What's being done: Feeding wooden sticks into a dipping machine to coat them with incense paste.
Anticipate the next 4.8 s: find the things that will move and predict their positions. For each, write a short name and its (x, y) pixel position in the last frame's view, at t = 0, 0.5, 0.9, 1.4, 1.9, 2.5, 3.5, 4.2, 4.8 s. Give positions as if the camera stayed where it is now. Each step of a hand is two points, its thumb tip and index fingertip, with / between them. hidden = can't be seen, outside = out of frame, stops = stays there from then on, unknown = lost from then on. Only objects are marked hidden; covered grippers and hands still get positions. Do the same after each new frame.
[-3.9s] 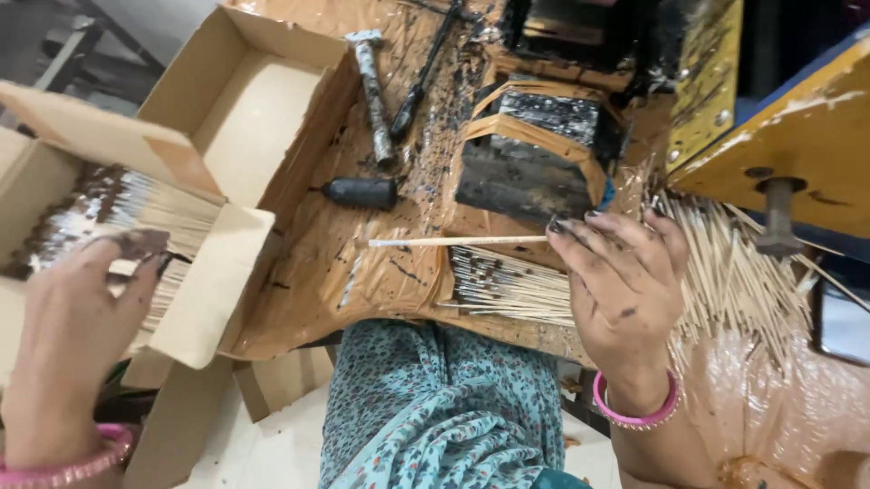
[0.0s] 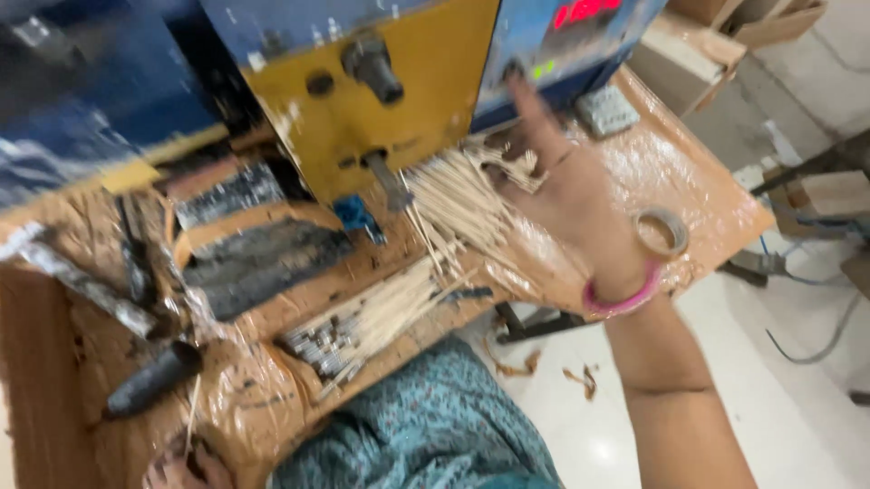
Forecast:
bunch of wooden paintbrushes: (455, 201) (455, 201) (455, 201) (455, 187) (473, 182) (482, 177) (511, 116) (573, 182) hidden
right hand: (499, 180)/(528, 79) (482, 166)/(521, 70) (530, 125)/(525, 71) (505, 163)/(525, 159) (488, 148)/(505, 148) (461, 135)/(471, 130) (513, 144)/(500, 126) (543, 226)/(548, 183) (576, 57)/(574, 40)

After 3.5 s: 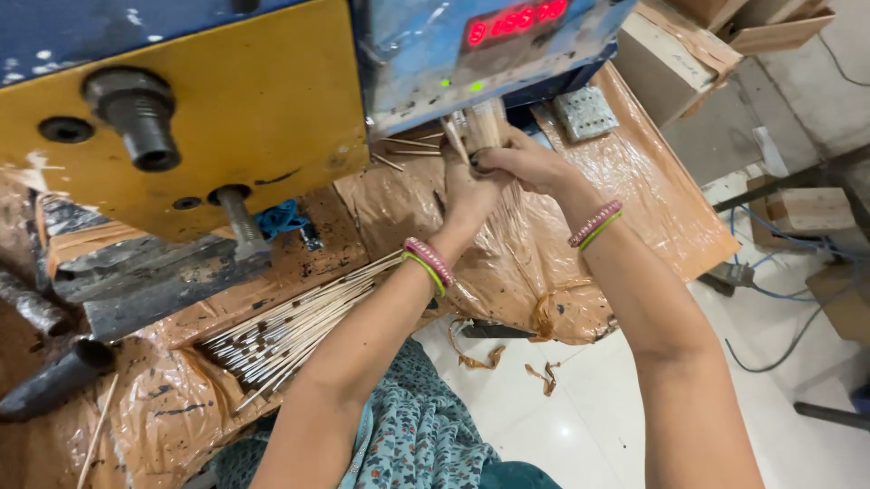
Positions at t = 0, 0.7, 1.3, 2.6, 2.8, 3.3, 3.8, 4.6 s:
bunch of wooden paintbrushes: (478, 136) (545, 210) hidden hidden hidden hidden hidden (501, 120)
black smartphone: (527, 129) (527, 129) (527, 129) (527, 129) (527, 129) (527, 129) (506, 146) (643, 206)
blue plastic bin: (551, 90) (551, 90) hidden hidden hidden hidden hidden (501, 140)
left hand: (513, 164)/(484, 132) (537, 246)/(518, 180) (565, 102)/(563, 71) (379, 197)/(368, 176) (383, 163)/(370, 145) (383, 147)/(371, 132) (446, 137)/(430, 123) (439, 131)/(432, 125)
right hand: (481, 164)/(470, 142) (507, 251)/(516, 206) (556, 75)/(556, 56) (438, 158)/(433, 139) (425, 163)/(417, 147) (497, 168)/(502, 157) (519, 187)/(546, 145) (553, 67)/(538, 62)

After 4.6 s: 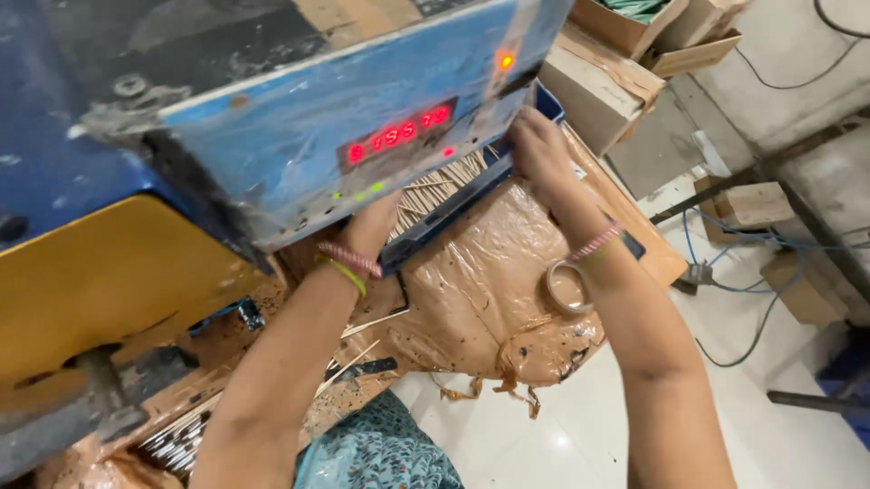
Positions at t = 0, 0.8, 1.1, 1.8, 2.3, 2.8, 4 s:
blue plastic bin: (469, 190) (488, 182) (456, 173) (474, 200) stops
roll of brown tape: (572, 287) (572, 287) (572, 287) (572, 287) (588, 299) (356, 475) hidden
left hand: (409, 182)/(402, 176) (396, 190)/(391, 183) (383, 251)/(355, 220) unknown
right hand: (511, 121)/(497, 117) (405, 130)/(412, 126) (437, 170)/(435, 148) (419, 201)/(422, 161) (573, 297)/(588, 274) (422, 408)/(436, 385) (345, 167)/(317, 152)

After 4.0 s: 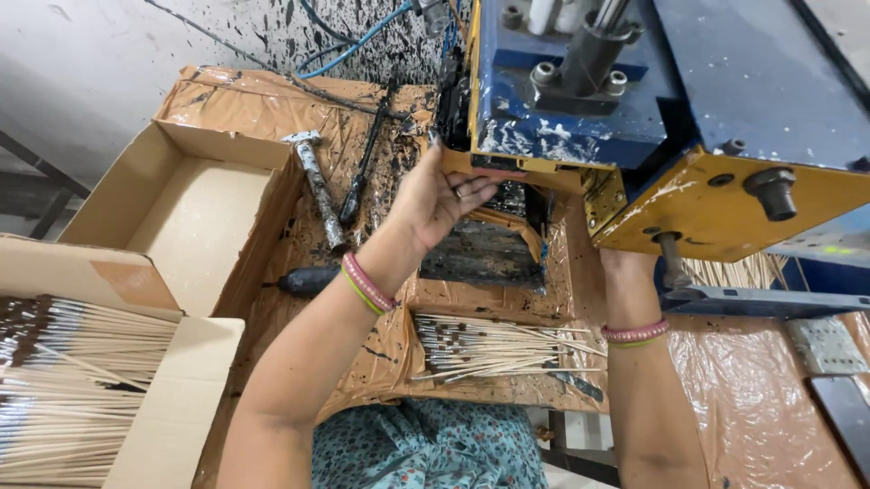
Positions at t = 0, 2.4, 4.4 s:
left hand: (439, 140)/(480, 152) outside unknown
right hand: (658, 200)/(640, 179) (513, 317)/(494, 301) (739, 354)/(838, 338)

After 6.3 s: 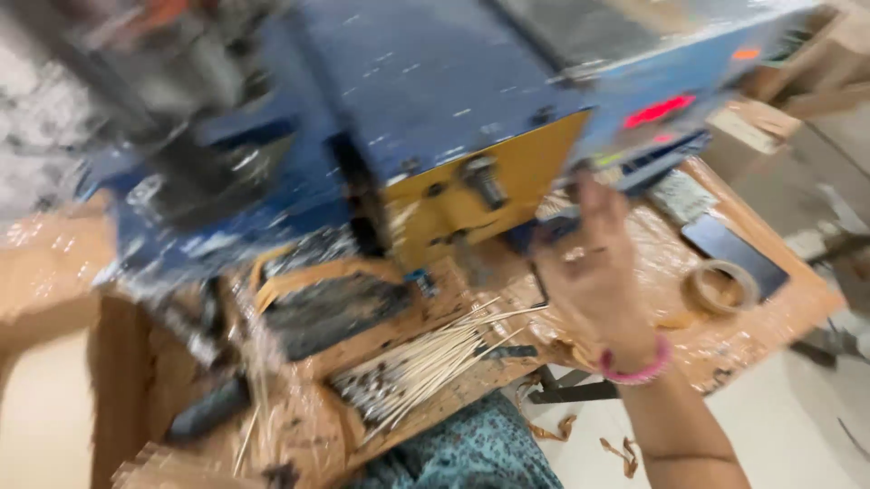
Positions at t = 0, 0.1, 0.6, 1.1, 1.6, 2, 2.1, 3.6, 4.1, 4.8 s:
bunch of wooden paintbrushes: hidden (237, 469) (295, 367) (172, 238) (202, 275) (281, 398) (336, 377) (315, 401) (196, 248) (149, 383)
thin wooden paintbrush: hidden hidden (369, 355) (313, 247) (343, 261) hidden hidden hidden hidden hidden
thin wooden paintbrush: hidden hidden hidden hidden hidden hidden hidden (378, 342) (325, 248) hidden
right hand: (546, 232)/(588, 167) (558, 226)/(588, 169) (443, 325)/(421, 324) (398, 234)/(361, 222) (421, 251)/(417, 252) (450, 297)/(438, 275) (435, 315)/(413, 290) (375, 335)/(361, 323) (397, 238)/(367, 224) (478, 253)/(478, 248)

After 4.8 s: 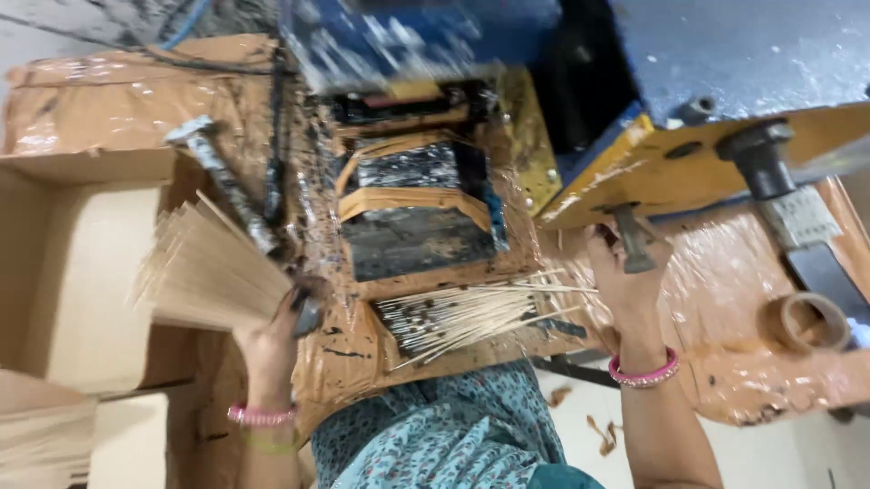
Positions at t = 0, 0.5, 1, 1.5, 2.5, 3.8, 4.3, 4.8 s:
bunch of wooden paintbrushes: (217, 272) (383, 280) (285, 133) (262, 225) (285, 137) (254, 155) (296, 136) (281, 313)
thin wooden paintbrush: hidden (465, 285) (395, 182) (511, 194) hidden hidden hidden hidden
thin wooden paintbrush: hidden hidden hidden hidden hidden (408, 194) (419, 177) hidden
left hand: (295, 303)/(297, 287) (397, 334)/(402, 303) (338, 188)/(335, 165) (322, 264)/(313, 236) (336, 185)/(334, 161) (320, 209)/(317, 188) (344, 188)/(347, 172) (336, 332)/(337, 316)
right hand: (580, 234)/(580, 228) (499, 268)/(492, 250) (509, 198)/(487, 180) (571, 222)/(574, 216) (495, 196)/(468, 172) (481, 203)/(453, 190) (490, 187)/(475, 171) (561, 268)/(566, 242)

